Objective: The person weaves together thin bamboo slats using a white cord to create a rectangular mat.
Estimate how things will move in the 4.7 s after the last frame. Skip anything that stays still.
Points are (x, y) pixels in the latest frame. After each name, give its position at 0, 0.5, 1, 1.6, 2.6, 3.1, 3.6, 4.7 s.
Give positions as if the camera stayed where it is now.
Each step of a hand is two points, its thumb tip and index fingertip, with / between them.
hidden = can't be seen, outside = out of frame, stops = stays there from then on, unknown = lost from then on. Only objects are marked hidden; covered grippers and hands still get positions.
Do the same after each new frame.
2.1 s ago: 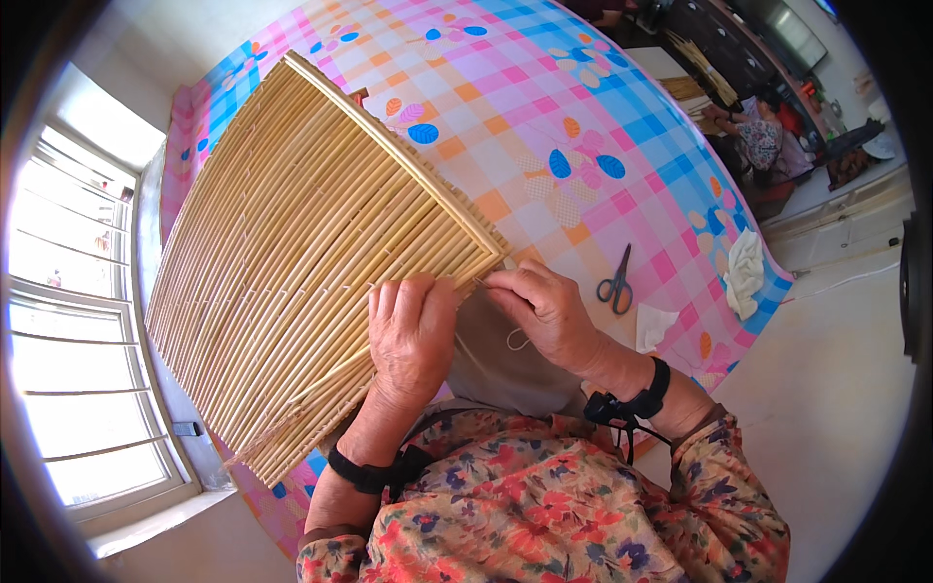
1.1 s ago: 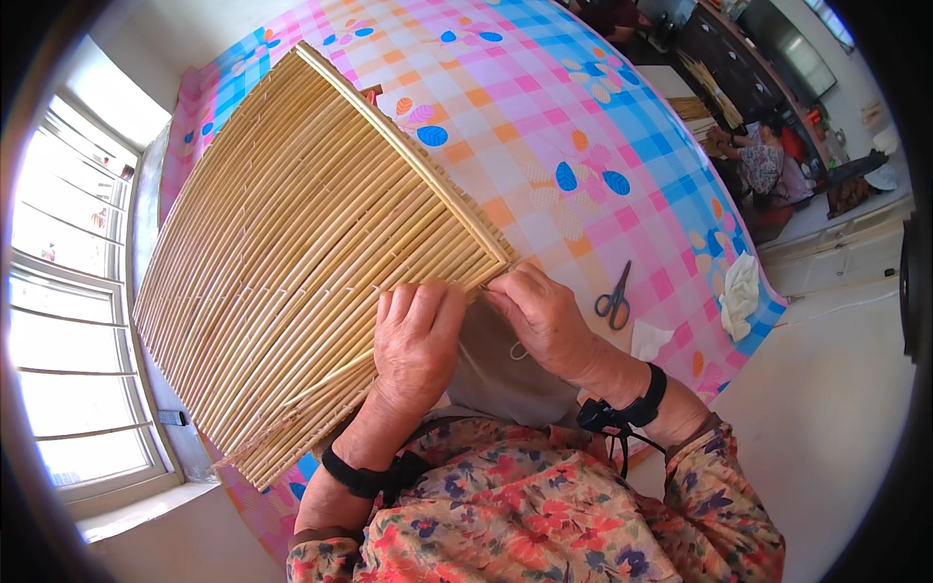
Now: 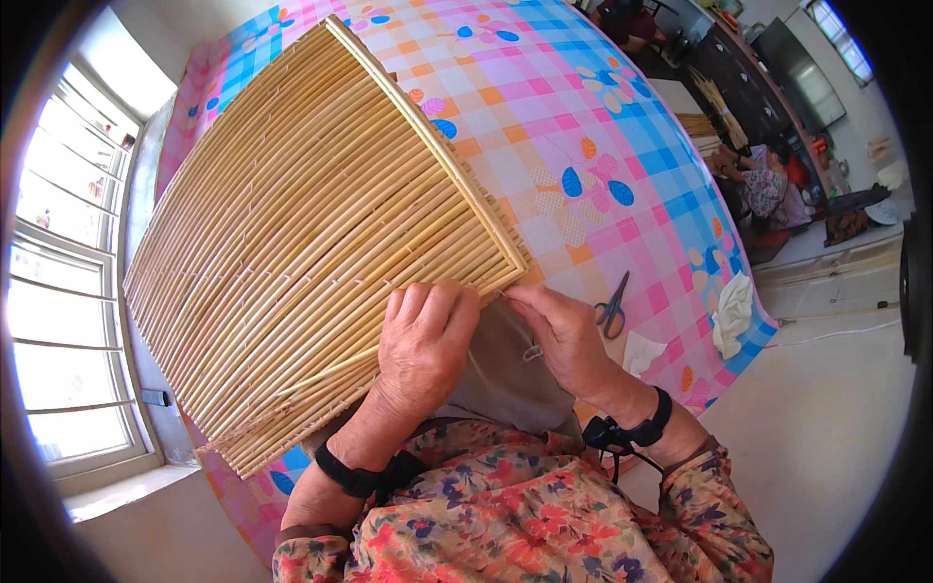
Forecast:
right hand: (515, 308)/(507, 287) (510, 301)/(515, 287) (508, 296)/(521, 283) (516, 265)/(524, 258) (518, 303)/(524, 298) (528, 324)/(536, 321) (509, 308)/(512, 293) (517, 327)/(503, 293)

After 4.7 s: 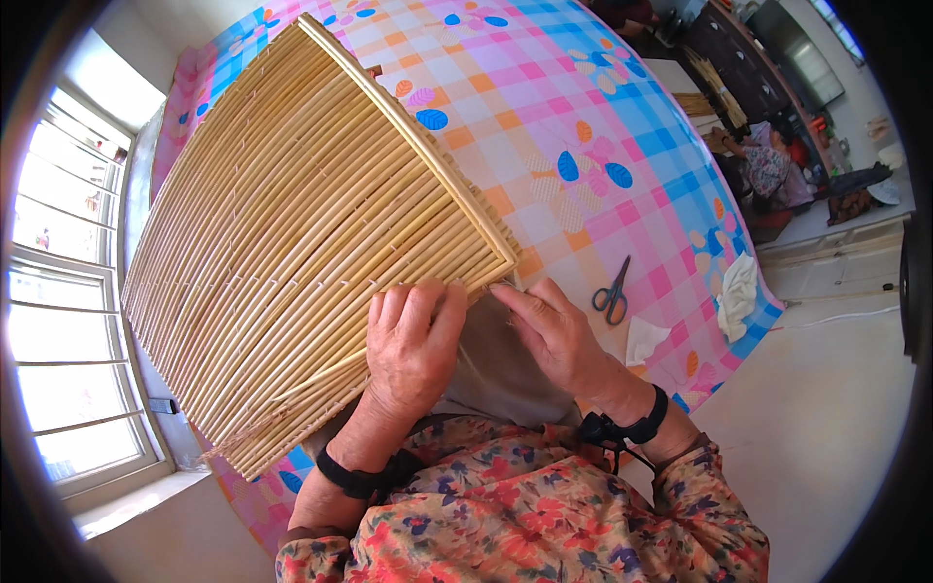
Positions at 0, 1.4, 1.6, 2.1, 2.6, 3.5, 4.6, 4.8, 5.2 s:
bamboo slat mat: (296, 236) (296, 233) (292, 235) (284, 250) (278, 262) (292, 247) (290, 250) stops
white cord: hidden hidden hidden hidden (465, 163) (488, 163) (493, 125) (493, 117) (444, 142)
left hand: (450, 316)/(457, 286) (458, 317)/(466, 280) (458, 315)/(465, 280) (465, 314)/(468, 284) (454, 314)/(457, 283) (470, 318)/(475, 283) (465, 314)/(468, 285) stops
right hand: (515, 320)/(497, 287) (503, 308)/(501, 291) (495, 299)/(497, 284) (488, 264)/(497, 258) outside (518, 82)/(501, 63) outside outside outside

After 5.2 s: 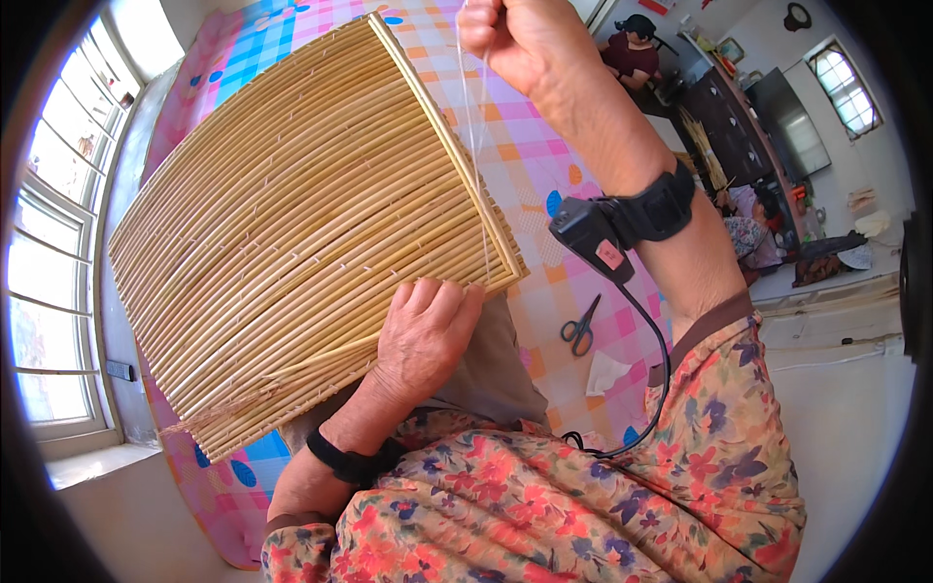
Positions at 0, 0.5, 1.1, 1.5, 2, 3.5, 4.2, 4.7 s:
bamboo slat mat: (305, 229) (310, 224) (303, 227) (306, 229) (331, 240) (342, 236) (354, 246) (351, 245)
white cord: (475, 160) (473, 199) (564, 184) (501, 261) (497, 270) (489, 295) (489, 315) (486, 323)
left hand: (464, 319)/(477, 283) (466, 326)/(481, 286) (462, 314)/(476, 287) (457, 319)/(465, 297) (451, 323)/(459, 305) (393, 349)/(403, 329) (396, 371)/(404, 356) (411, 376)/(413, 356)
right hand: outside outside (683, 47)/(681, 45) (529, 200)/(522, 207) (473, 212)/(469, 217) (479, 223)/(473, 243) (507, 343)/(496, 325) (500, 343)/(493, 323)

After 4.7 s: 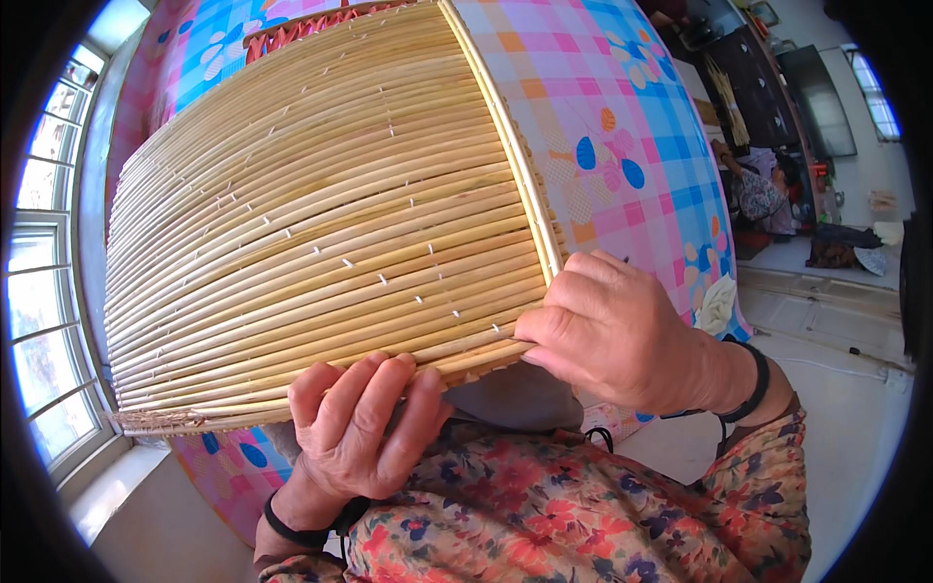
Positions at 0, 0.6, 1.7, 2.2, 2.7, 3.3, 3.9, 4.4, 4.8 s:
bamboo slat mat: (332, 222) (331, 215) (330, 220) (328, 218) (324, 212) (306, 250) (275, 284) stops
left hand: (428, 393)/(430, 375) (442, 396)/(454, 356) (437, 393)/(452, 355) (438, 389)/(450, 355) (437, 376)/(449, 345) (415, 350)/(434, 327) (398, 364)/(417, 338) stops
right hand: (546, 352)/(539, 328) (539, 351)/(522, 321) (588, 348)/(562, 331) (587, 349)/(574, 337) (564, 350)/(568, 340) (557, 320)/(556, 313) (555, 307)/(541, 308) (551, 322)/(518, 322) (557, 309)/(538, 311)

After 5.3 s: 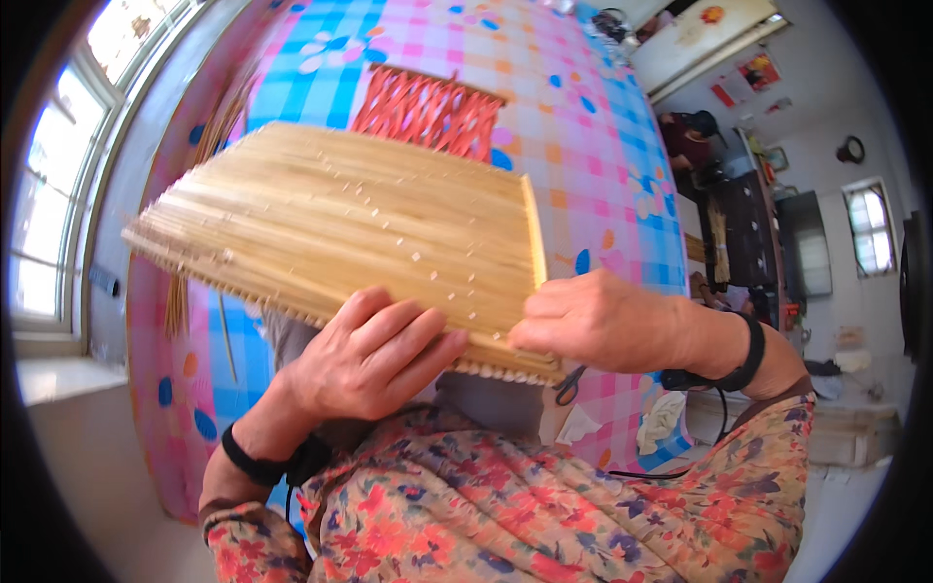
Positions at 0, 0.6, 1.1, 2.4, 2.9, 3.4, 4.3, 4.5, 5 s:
bamboo slat mat: (364, 236) (381, 228) (363, 240) (360, 243) (358, 242) (357, 244) (453, 106) (447, 90) (445, 110)
metal sewing needle: (524, 326) (527, 324) (519, 337) (513, 344) hidden hidden hidden hidden hidden
left hand: (422, 359)/(452, 335) (430, 341)/(455, 317) (428, 352)/(456, 330) (431, 357)/(457, 338) (437, 356)/(461, 335) (446, 356)/(465, 331) (420, 155)/(420, 94) (410, 151)/(408, 88) (420, 157)/(416, 103)
right hand: (543, 345)/(520, 340) (571, 313)/(544, 313) (569, 329)/(551, 323) (552, 344)/(522, 333) (549, 347)/(524, 333) (502, 347)/(468, 304) (471, 136)/(460, 134) (451, 128)/(436, 119) (444, 164)/(436, 166)

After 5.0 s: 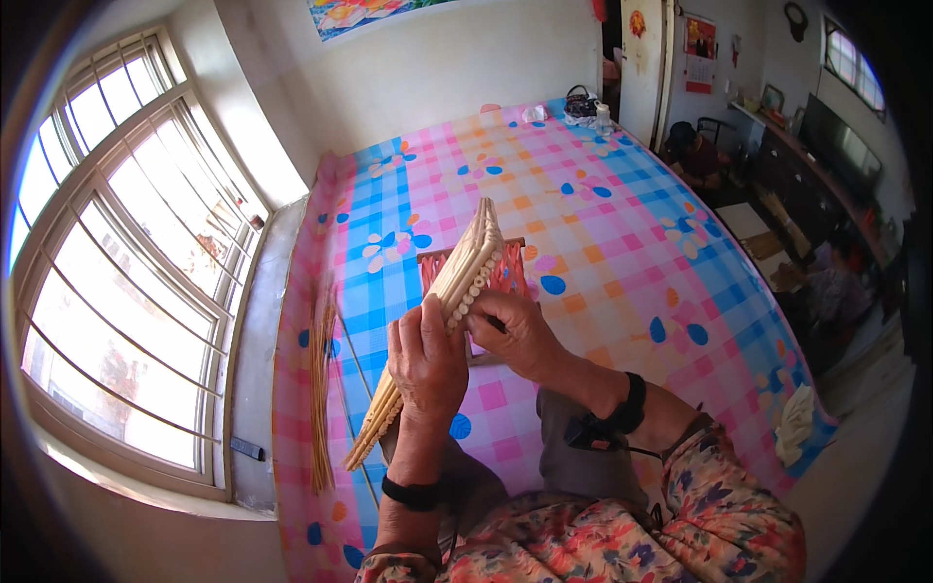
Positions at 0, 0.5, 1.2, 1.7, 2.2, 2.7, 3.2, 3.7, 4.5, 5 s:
bamboo slat mat: (449, 289) (410, 287) (466, 358) (469, 353) (467, 365) (465, 362) (461, 368) (462, 358) (471, 360) (461, 344)
white cord: hidden (486, 318) (571, 352) (563, 352) (568, 370) (578, 368) (541, 337) (529, 320) (531, 351) (533, 381)
metal sewing needle: hidden (621, 394) hidden hidden hidden hidden hidden (566, 389) stops
left hand: (450, 322)/(427, 293) (419, 306)/(389, 279) (510, 406)/(511, 376) (498, 402)/(500, 373) (518, 411)/(523, 385) (519, 410)/(524, 384) (525, 410)/(532, 380) (522, 389)/(523, 358) (527, 403)/(533, 369) (510, 376)/(509, 336)
right hand: (460, 323)/(459, 325) (635, 407)/(638, 404) (597, 378)/(603, 374) (577, 350)/(576, 314) (602, 268)/(592, 264) (594, 373)/(585, 354) (605, 211)/(587, 190) (573, 405)/(561, 405) (583, 415)/(575, 400) (591, 393)/(581, 421)

